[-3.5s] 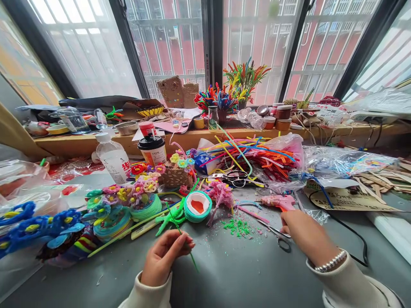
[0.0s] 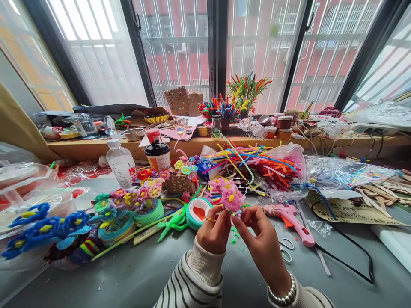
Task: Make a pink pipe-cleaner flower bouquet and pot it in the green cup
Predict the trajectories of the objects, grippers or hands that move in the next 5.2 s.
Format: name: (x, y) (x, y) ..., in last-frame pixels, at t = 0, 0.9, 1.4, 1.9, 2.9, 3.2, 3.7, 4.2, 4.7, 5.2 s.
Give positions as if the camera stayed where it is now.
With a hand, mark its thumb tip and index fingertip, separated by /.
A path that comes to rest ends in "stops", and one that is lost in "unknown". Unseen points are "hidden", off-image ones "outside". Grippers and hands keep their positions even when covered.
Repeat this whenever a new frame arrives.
thin green pipe-cleaner stem: hidden hidden (227, 244) (226, 270) stops
pink pipe-cleaner flower bunch: (228, 195) (233, 214) (160, 201) (170, 204) (228, 215) (253, 196) (248, 199) (240, 198) stops
green pipe-cleaner leaf: hidden hidden hidden hidden (248, 234) (234, 224) (223, 207) (225, 210) (226, 218) (229, 215)
left hand: (228, 217)/(229, 211) (230, 221)/(233, 211) (167, 218)/(167, 213) (173, 224)/(173, 221) (238, 251)/(235, 251) (226, 243)/(226, 244) (235, 221)/(231, 217) (238, 225)/(230, 218) (241, 231)/(230, 234) (237, 227)/(230, 227)
right hand: (236, 221)/(243, 223) (234, 217)/(234, 218) (227, 224)/(227, 229) (225, 238)/(226, 245) (228, 239)/(220, 228) (248, 208)/(243, 206) (244, 211)/(240, 209) (239, 213)/(237, 213) stops

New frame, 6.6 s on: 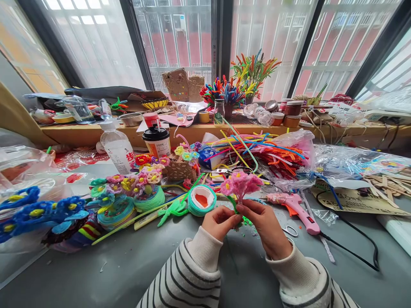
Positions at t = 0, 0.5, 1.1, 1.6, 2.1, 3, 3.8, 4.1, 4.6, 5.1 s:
pink pipe-cleaner flower bunch: (241, 185) (245, 189) (248, 195) (247, 185) (250, 184) (245, 187) (245, 186) (246, 186) (249, 191) (237, 191)
green pipe-cleaner leaf: (232, 203) (234, 201) (232, 200) (231, 199) (232, 198) (236, 205) (235, 201) (235, 201) (240, 203) (241, 202)
left hand: (243, 218)/(235, 221) (241, 218)/(233, 222) (242, 218)/(240, 209) (237, 213)/(237, 210) (240, 213)/(239, 211) (238, 213)/(240, 215) (243, 214)/(245, 219) (243, 214)/(245, 216) (247, 218)/(247, 218) (244, 216)/(237, 216)
right hand: (237, 208)/(237, 211) (236, 210)/(238, 219) (240, 206)/(236, 202) (242, 201)/(241, 211) (242, 203)/(243, 211) (238, 207)/(240, 213) (239, 207)/(238, 215) (245, 203)/(248, 203) (246, 205)/(248, 198) (237, 211)/(241, 200)

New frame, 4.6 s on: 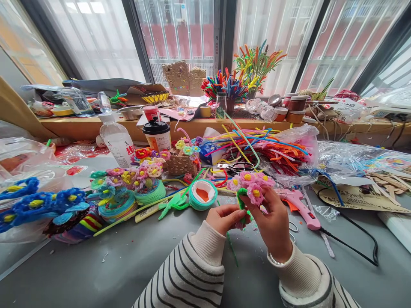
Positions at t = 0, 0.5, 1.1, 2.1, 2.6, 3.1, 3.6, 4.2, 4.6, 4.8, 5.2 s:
pink pipe-cleaner flower bunch: (251, 186) (239, 185) (223, 181) (236, 180) (237, 181) (239, 185) (238, 183) (242, 182) (248, 183) (255, 179) (255, 179)
green pipe-cleaner leaf: (241, 198) (242, 196) (243, 195) (240, 201) (242, 201) (243, 204) (240, 201) (242, 202) (245, 204) (250, 203) (250, 202)
left hand: (248, 212)/(248, 212) (245, 210)/(238, 210) (235, 200)/(229, 201) (241, 206)/(233, 207) (241, 208)/(235, 207) (245, 214)/(240, 214) (242, 211)/(239, 212) (245, 214)/(244, 215) (239, 207)/(241, 215) (203, 217)/(205, 213) (198, 235)/(202, 238)
right hand: (247, 200)/(250, 193) (239, 205)/(243, 194) (244, 199)/(243, 201) (244, 199)/(240, 186) (250, 199)/(247, 196) (252, 201)/(250, 202) (239, 204)/(240, 209) (240, 203)/(235, 206) (242, 202)/(238, 208) (247, 197)/(241, 200) (247, 197)/(242, 201)

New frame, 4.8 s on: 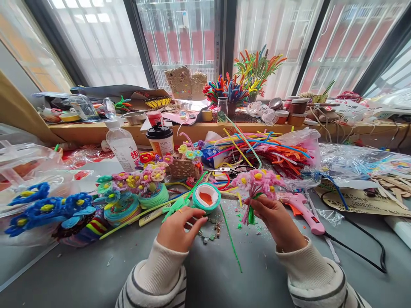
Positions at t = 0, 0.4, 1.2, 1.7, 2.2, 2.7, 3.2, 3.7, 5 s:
pink pipe-cleaner flower bunch: (257, 183) (257, 183) (255, 183) (254, 184) (254, 183) (253, 183) (254, 184) (251, 185) (248, 186)
green pipe-cleaner leaf: (252, 207) (252, 206) (251, 206) (250, 206) (249, 206) (249, 206) (249, 206) (247, 207) (243, 210)
light green pipe-cleaner leaf: (175, 205) (175, 205) (175, 205) (176, 206) (179, 204) (176, 194) (228, 194) (227, 196) (234, 202)
green beaded bracelet: (209, 231) (211, 232) (186, 233) hidden hidden hidden (148, 236) stops
left hand: (206, 221)/(208, 217) (201, 240)/(204, 242) (180, 239)/(180, 238) (168, 214)/(170, 210) (173, 211)/(173, 210) (179, 209)/(174, 203) (238, 209)/(233, 203) (239, 209)/(233, 203) (241, 211)/(232, 203)
right hand: (249, 201)/(244, 204) (249, 201)/(244, 205) (247, 202)/(242, 205) (246, 202)/(241, 205) (245, 203)/(239, 206) (245, 203)/(239, 205) (247, 202)/(240, 204) (245, 204)/(239, 207) (242, 208)/(243, 213)

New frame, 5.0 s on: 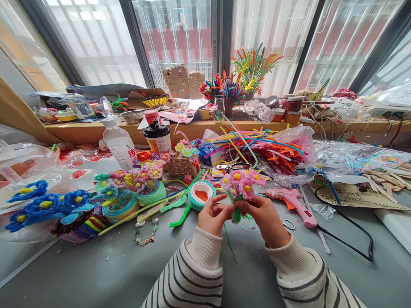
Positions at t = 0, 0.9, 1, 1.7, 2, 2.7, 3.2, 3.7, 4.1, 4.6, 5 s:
pink pipe-cleaner flower bunch: (243, 182) (240, 181) (242, 180) (237, 177) (239, 177) (236, 178) (236, 178) (249, 189) (246, 184) (245, 180) (243, 181)
green pipe-cleaner leaf: (238, 205) (241, 206) (242, 205) (238, 198) (238, 198) (238, 199) (239, 201) (240, 217) (242, 204) hidden hidden
light green pipe-cleaner leaf: (230, 198) (233, 198) (234, 199) (230, 192) (231, 192) (231, 196) (231, 197) (235, 205) (235, 200) (234, 195) (233, 195)
left hand: (236, 206)/(227, 198) (239, 208)/(240, 212) (239, 208)/(240, 211) (237, 203)/(237, 200) (237, 203)/(235, 198) (238, 206)/(240, 204) (237, 205)/(240, 210) (241, 216)/(243, 219) (239, 212)/(240, 218) (241, 209)/(242, 210) (239, 208)/(241, 207)
right hand: (237, 203)/(238, 208) (242, 204)/(243, 212) (242, 203)/(243, 211) (237, 198)/(235, 202) (236, 197)/(235, 207) (237, 198)/(236, 208) (239, 199)/(237, 212) (241, 208)/(242, 214) (239, 209)/(240, 220) (237, 200)/(237, 207) (236, 201)/(235, 207)

